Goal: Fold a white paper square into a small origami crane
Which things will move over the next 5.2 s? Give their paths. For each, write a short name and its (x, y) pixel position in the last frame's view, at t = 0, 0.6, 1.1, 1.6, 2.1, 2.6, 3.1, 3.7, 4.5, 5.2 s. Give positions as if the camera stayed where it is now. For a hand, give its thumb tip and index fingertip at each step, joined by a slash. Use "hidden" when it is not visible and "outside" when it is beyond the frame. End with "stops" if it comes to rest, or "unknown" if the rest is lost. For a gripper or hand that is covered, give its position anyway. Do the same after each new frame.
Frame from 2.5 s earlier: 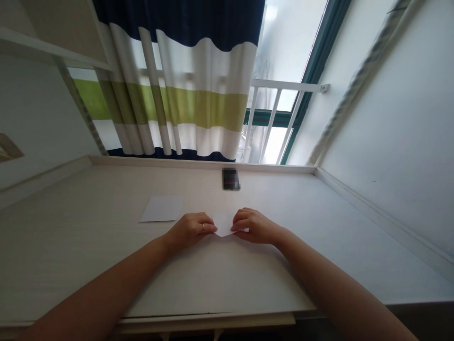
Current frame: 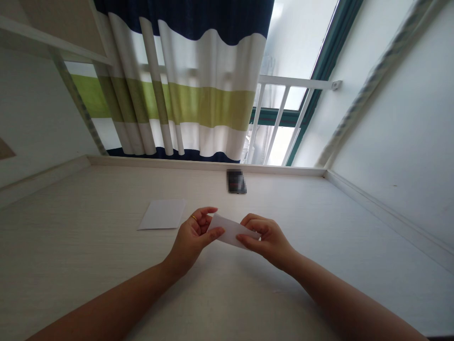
left hand: (223, 228)/(217, 212) (221, 226)/(216, 222) (221, 225)/(216, 218) (220, 224)/(217, 219) (221, 224)/(218, 219) (220, 223)/(217, 222) (220, 224)/(215, 223) (221, 226)/(213, 226) (223, 229)/(221, 230) (223, 229)/(221, 229)
right hand: (238, 236)/(245, 244) (241, 225)/(243, 212) (243, 223)/(246, 227) (243, 222)/(247, 227) (243, 222)/(248, 228) (243, 223)/(247, 228) (242, 222)/(244, 226) (241, 222)/(242, 225) (239, 226)/(240, 232) (240, 226)/(242, 232)

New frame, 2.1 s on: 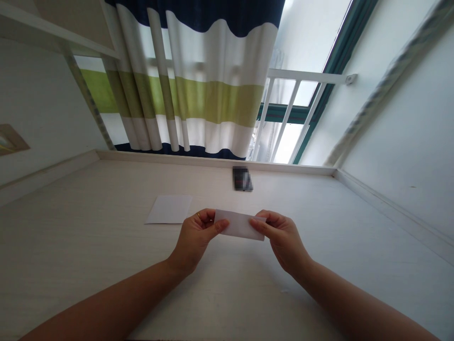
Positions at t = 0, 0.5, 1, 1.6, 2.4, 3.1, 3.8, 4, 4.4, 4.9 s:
white paper square: (239, 224) (239, 225) (238, 225) (238, 227) (237, 233) (238, 232) (237, 233) (237, 231) (235, 235) (234, 240)
left hand: (229, 221)/(225, 216) (228, 220)/(225, 219) (228, 221)/(222, 220) (228, 223)/(220, 223) (231, 226)/(228, 227) (231, 226)/(229, 226) (230, 226)/(229, 227) (227, 229)/(230, 230) (226, 237)/(222, 243) (220, 245)/(223, 251)
right hand: (251, 220)/(256, 226) (252, 220)/(256, 226) (250, 220)/(252, 224) (250, 220)/(250, 222) (247, 224)/(248, 229) (248, 223)/(250, 230) (246, 225)/(248, 231) (249, 229)/(247, 232) (247, 236)/(250, 243) (248, 242)/(251, 246)

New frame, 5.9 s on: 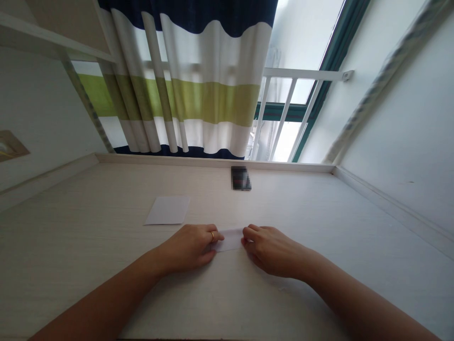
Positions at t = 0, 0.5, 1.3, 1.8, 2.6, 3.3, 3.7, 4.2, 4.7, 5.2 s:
left hand: (216, 249)/(225, 243) (224, 242)/(230, 240) (220, 243)/(225, 248) (222, 243)/(228, 246) (220, 240)/(227, 247) (221, 239)/(226, 234) (214, 239)/(210, 241) (226, 250)/(233, 228) (228, 242)/(233, 230) (226, 233)/(226, 226)
right hand: (244, 242)/(249, 249) (245, 245)/(245, 250) (254, 250)/(245, 253) (254, 251)/(231, 238) (255, 230)/(247, 232) (243, 243)/(231, 230) (243, 244)/(233, 229) (244, 246)/(233, 234) (246, 244)/(235, 232) (237, 242)/(236, 224)

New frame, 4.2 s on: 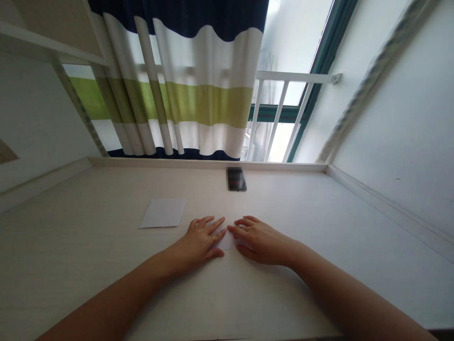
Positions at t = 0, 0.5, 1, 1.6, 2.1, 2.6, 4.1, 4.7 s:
white paper square: (227, 241) (228, 238) (225, 237) (222, 217) (230, 226) (229, 231) stops
left hand: (222, 250)/(229, 229) (223, 243)/(229, 231) (221, 233)/(222, 227) (219, 216)/(211, 219) (225, 223)/(222, 224) (218, 215)/(224, 226) (224, 230)/(222, 228) (224, 231)/(223, 230)
right hand: (239, 245)/(228, 234) (241, 244)/(230, 232) (232, 242)/(231, 225) (235, 219)/(235, 213) (232, 222)/(230, 221) (236, 225)/(223, 218) (235, 220)/(235, 225) (236, 221)/(235, 226)

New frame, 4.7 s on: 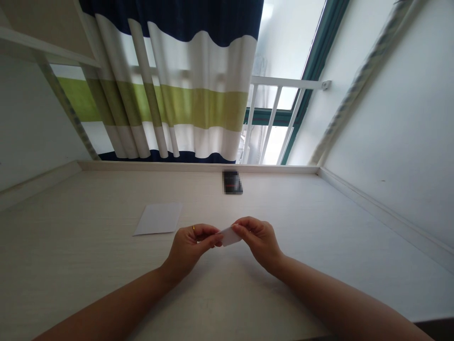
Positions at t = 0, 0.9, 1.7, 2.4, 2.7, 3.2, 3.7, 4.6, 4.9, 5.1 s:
white paper square: (229, 236) (230, 241) (230, 250) (220, 245) (221, 243) (219, 239) (227, 256) (219, 241) (222, 240) (227, 236)
left hand: (222, 236)/(221, 235) (226, 240)/(221, 238) (225, 241)/(222, 242) (217, 228)/(214, 234) (217, 223)/(214, 230) (213, 219)/(210, 227) (224, 234)/(221, 240) (216, 221)/(212, 229) (218, 221)/(215, 229) (219, 224)/(220, 223)
right hand: (234, 226)/(233, 231) (232, 229)/(232, 236) (229, 236)/(227, 245) (228, 234)/(229, 243) (232, 230)/(232, 238) (233, 226)/(233, 232) (226, 236)/(227, 244) (229, 231)/(227, 230) (228, 228)/(228, 228) (232, 226)/(232, 223)

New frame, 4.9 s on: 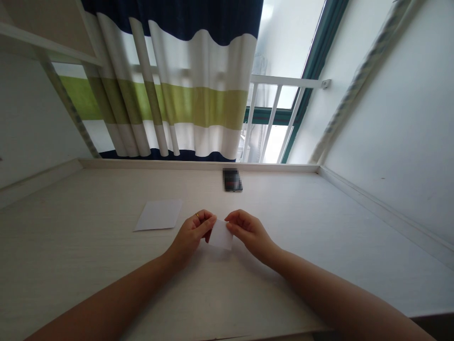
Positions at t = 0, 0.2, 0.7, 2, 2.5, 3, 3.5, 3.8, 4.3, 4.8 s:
white paper square: (221, 235) (226, 230) (230, 233) (222, 248) stops
left hand: (217, 216)/(215, 225) (218, 219)/(220, 219) (220, 228)/(225, 220) (225, 231)/(225, 240) (224, 232)/(225, 243) (221, 230)/(226, 236) (221, 228)/(225, 236) (223, 230)/(224, 237) (225, 232)/(224, 241) (226, 234)/(222, 234)
right hand: (227, 223)/(227, 223) (231, 221)/(231, 219) (232, 222)/(232, 221) (229, 230)/(228, 229) (233, 233)/(225, 235) (240, 234)/(223, 237) (239, 234)/(222, 238) (240, 236)/(221, 237) (224, 235)/(228, 240) (225, 233)/(231, 239)

